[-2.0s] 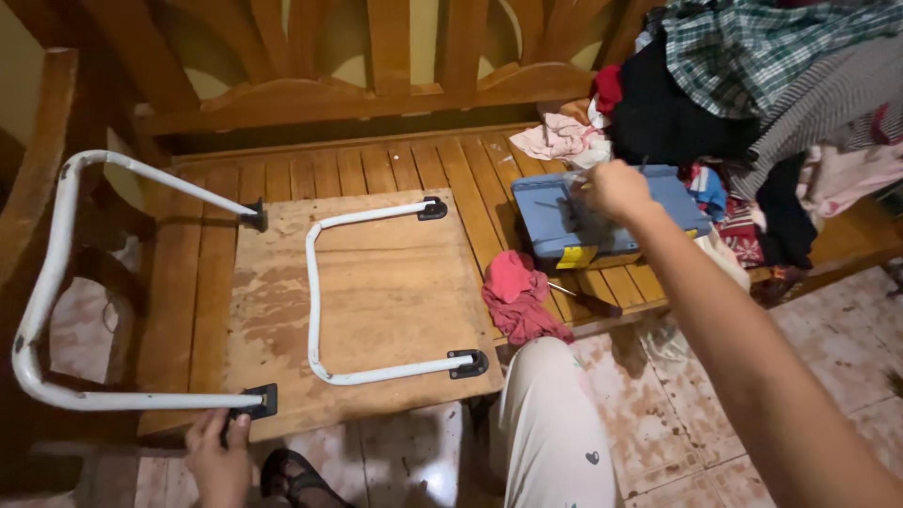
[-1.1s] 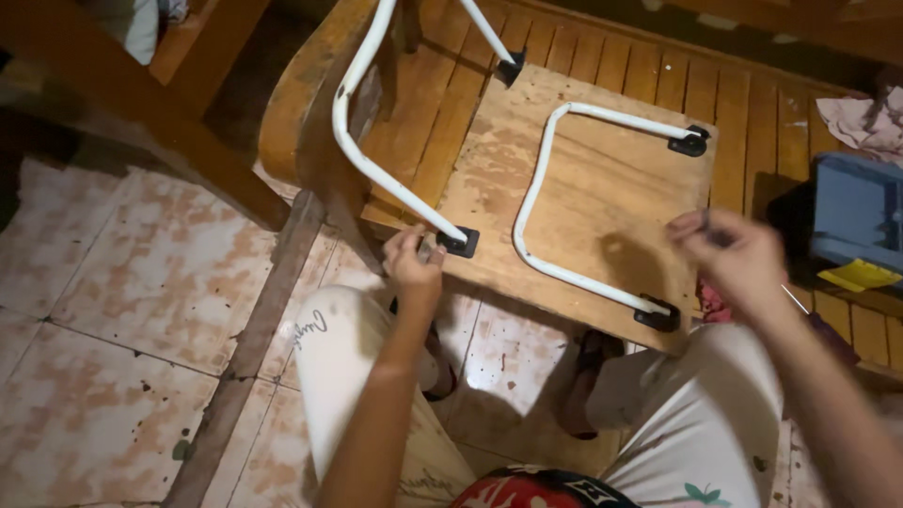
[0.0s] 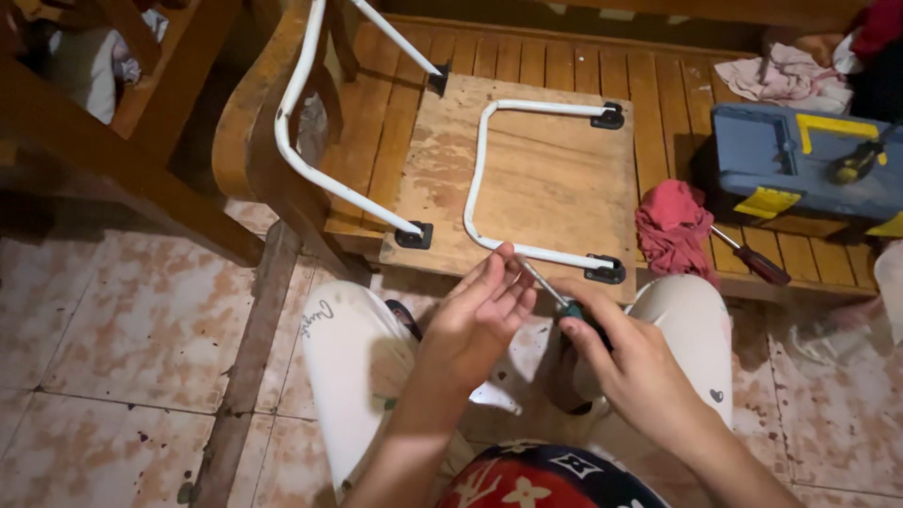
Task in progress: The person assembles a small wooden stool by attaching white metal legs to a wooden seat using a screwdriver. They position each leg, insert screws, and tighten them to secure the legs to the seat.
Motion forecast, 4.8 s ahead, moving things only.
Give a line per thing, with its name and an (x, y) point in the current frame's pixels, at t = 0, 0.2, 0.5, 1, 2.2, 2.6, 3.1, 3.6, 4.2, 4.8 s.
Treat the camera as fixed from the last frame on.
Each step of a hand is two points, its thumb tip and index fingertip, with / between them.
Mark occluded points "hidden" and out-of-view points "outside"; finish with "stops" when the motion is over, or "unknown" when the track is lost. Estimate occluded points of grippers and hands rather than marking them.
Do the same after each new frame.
green-handled screwdriver: (567, 306) (574, 322) (572, 326) (559, 319) (477, 273) (480, 276) (478, 274) (481, 270) (469, 272) (469, 270)
left hand: (490, 264)/(506, 253) (493, 264)/(510, 252) (498, 268)/(515, 257) (500, 266)/(521, 260) (400, 228)/(394, 224) (397, 224)/(387, 221) (407, 227)/(396, 223) stops
right hand: (568, 330)/(561, 287) (577, 340)/(566, 300) (577, 344)/(566, 301) (571, 335)/(550, 312) (480, 269)/(466, 269) (482, 269)/(468, 271) (479, 269)/(466, 270) (479, 276)/(478, 268) (465, 280)/(463, 263) (466, 278)/(466, 261)

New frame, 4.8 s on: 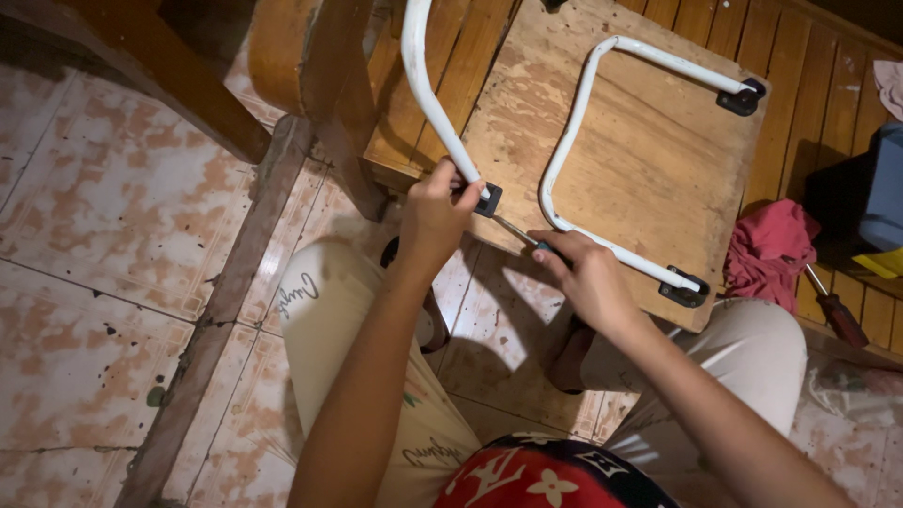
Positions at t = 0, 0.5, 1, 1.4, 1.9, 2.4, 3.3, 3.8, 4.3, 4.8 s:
wooden stool with white metal legs: (607, 158) (606, 158) (605, 153) (617, 144) (617, 144) (617, 144) (617, 144) (624, 138) stops
green-handled screwdriver: (542, 247) (543, 220) (518, 167) (521, 177) (514, 168) (518, 160) (509, 162) (523, 177) (529, 194) (530, 191)
left hand: (481, 182)/(466, 170) (482, 182)/(468, 170) (482, 183)/(470, 172) (454, 182)/(441, 160) (512, 192)/(506, 190) (514, 191)/(501, 165) (509, 182)/(504, 168) (416, 88)/(453, 97) (461, 93)/(462, 121) (468, 89)/(469, 120)
right hand: (538, 256)/(538, 234) (536, 236)/(537, 212) (521, 187)/(517, 177) (538, 185)/(539, 195) (503, 166)/(517, 136) (511, 180)/(540, 157) (525, 171)/(517, 144) (533, 173)/(545, 157) (539, 204)/(564, 196) (545, 194)/(566, 187)

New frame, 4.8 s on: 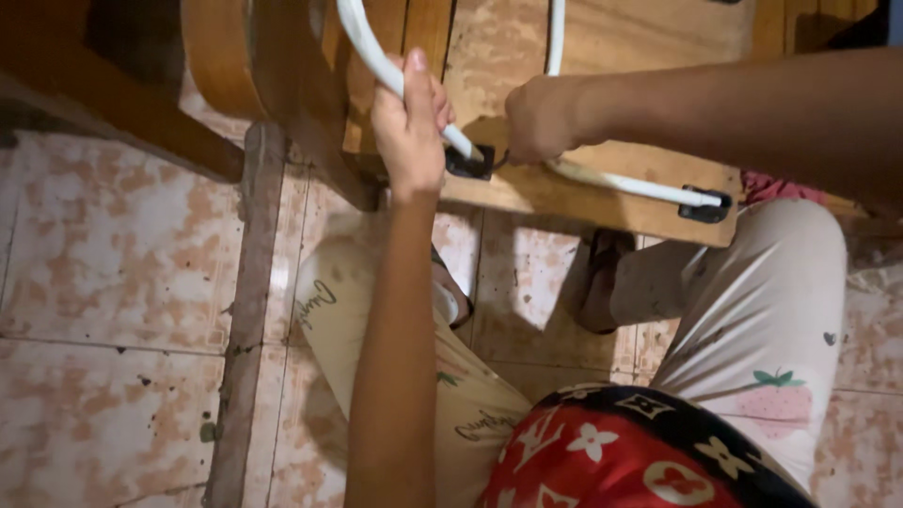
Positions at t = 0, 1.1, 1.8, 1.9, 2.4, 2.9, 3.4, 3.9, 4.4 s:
wooden stool with white metal legs: (593, 78) (584, 74) (563, 99) stops
green-handled screwdriver: (506, 152) (512, 138) (469, 144) (470, 131) (500, 128) (477, 135) (471, 127) (480, 151) (480, 160)
left hand: (414, 59)/(424, 92) (435, 147)/(437, 159) (384, 150)/(397, 144) (382, 145)/(399, 138) (385, 138)/(401, 134) (382, 138)/(392, 137) (385, 130)/(403, 128) (384, 136)/(400, 137) (383, 136)/(380, 154)
right hand: (522, 152)/(542, 140) (538, 136)/(507, 114) (532, 116)/(487, 104) (526, 106)/(476, 103) (554, 133)/(521, 105) (492, 146)/(507, 113) (499, 126)/(498, 85) (483, 143)/(499, 138) (463, 163)/(489, 181)

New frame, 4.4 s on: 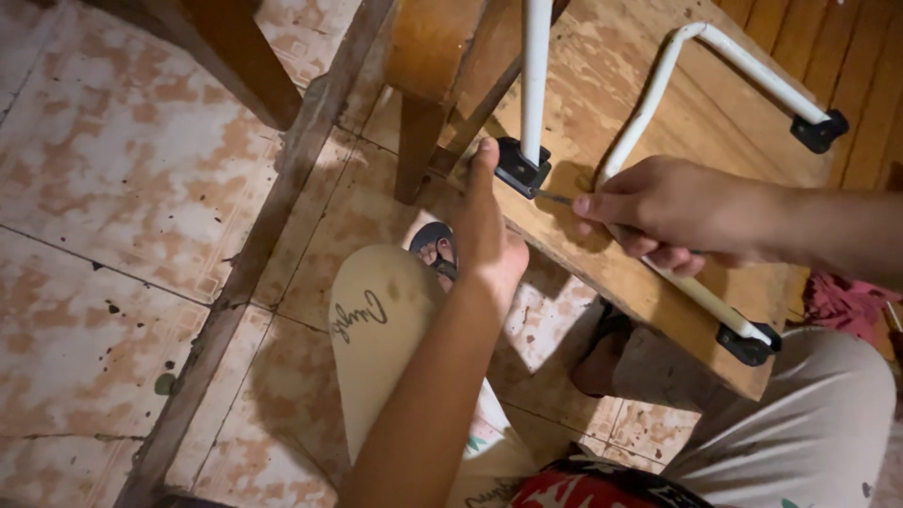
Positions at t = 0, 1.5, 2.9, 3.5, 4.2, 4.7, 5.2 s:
green-handled screwdriver: (590, 209) (601, 189) (593, 188) (588, 185) (601, 175) (587, 173) (577, 192)
left hand: (485, 144)/(463, 157) (488, 143)/(501, 145) (482, 140)/(498, 147) (482, 143)/(465, 137) (483, 141)/(484, 143) (484, 150)/(488, 151) (481, 152)/(492, 149)
right hand: (576, 208)/(586, 231) (627, 187)/(598, 165) (599, 205)/(610, 183) (591, 191)/(598, 188) (634, 212)/(654, 164) (580, 152)/(605, 157) (599, 211)/(613, 203)

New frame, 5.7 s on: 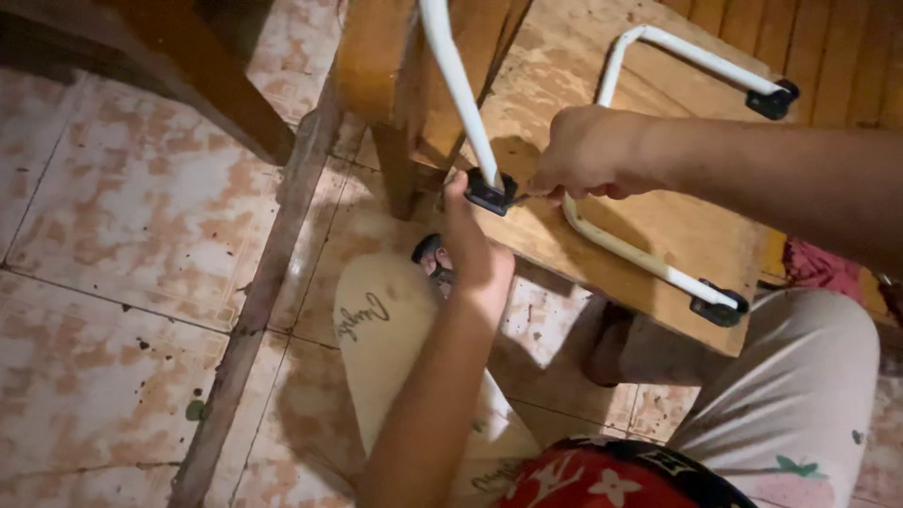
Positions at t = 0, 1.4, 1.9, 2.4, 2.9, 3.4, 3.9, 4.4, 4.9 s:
wooden stool with white metal legs: (621, 158) (638, 165) (714, 180) stops
green-handled screwdriver: (533, 192) outside outside outside outside outside (874, 465) outside (857, 441)
small dark screw: hidden hidden hidden hidden outside outside outside outside (889, 387)
left hand: (456, 178)/(469, 166) (412, 186)/(429, 171) unknown
right hand: (535, 192)/(564, 200) outside outside outside (902, 362)/(870, 368) outside (856, 500)/(885, 447) outside (852, 478)/(845, 433)

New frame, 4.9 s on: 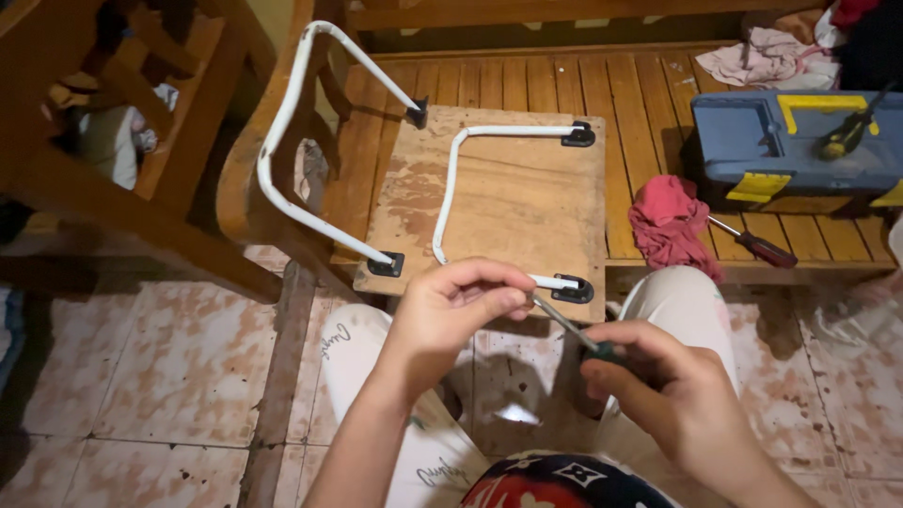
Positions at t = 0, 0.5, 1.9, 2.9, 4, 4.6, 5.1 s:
green-handled screwdriver: (597, 349) (585, 344) (560, 324) (474, 266) (435, 251) (440, 253) (424, 241)
small dark screw: (531, 294) (519, 290) (518, 276) (426, 253) (400, 256) (404, 259) (397, 256)
left hand: (516, 294)/(527, 281) (507, 287)/(518, 275) (509, 280)/(514, 260) (362, 263)/(375, 266) (382, 272)/(376, 272) (375, 266)/(371, 268) (377, 266)/(377, 267)
right hand: (599, 379)/(590, 346) (580, 362)/(573, 332) (556, 337)/(550, 308) (471, 275)/(463, 257) (440, 260)/(430, 246) (446, 262)/(439, 250) (435, 247)/(424, 238)

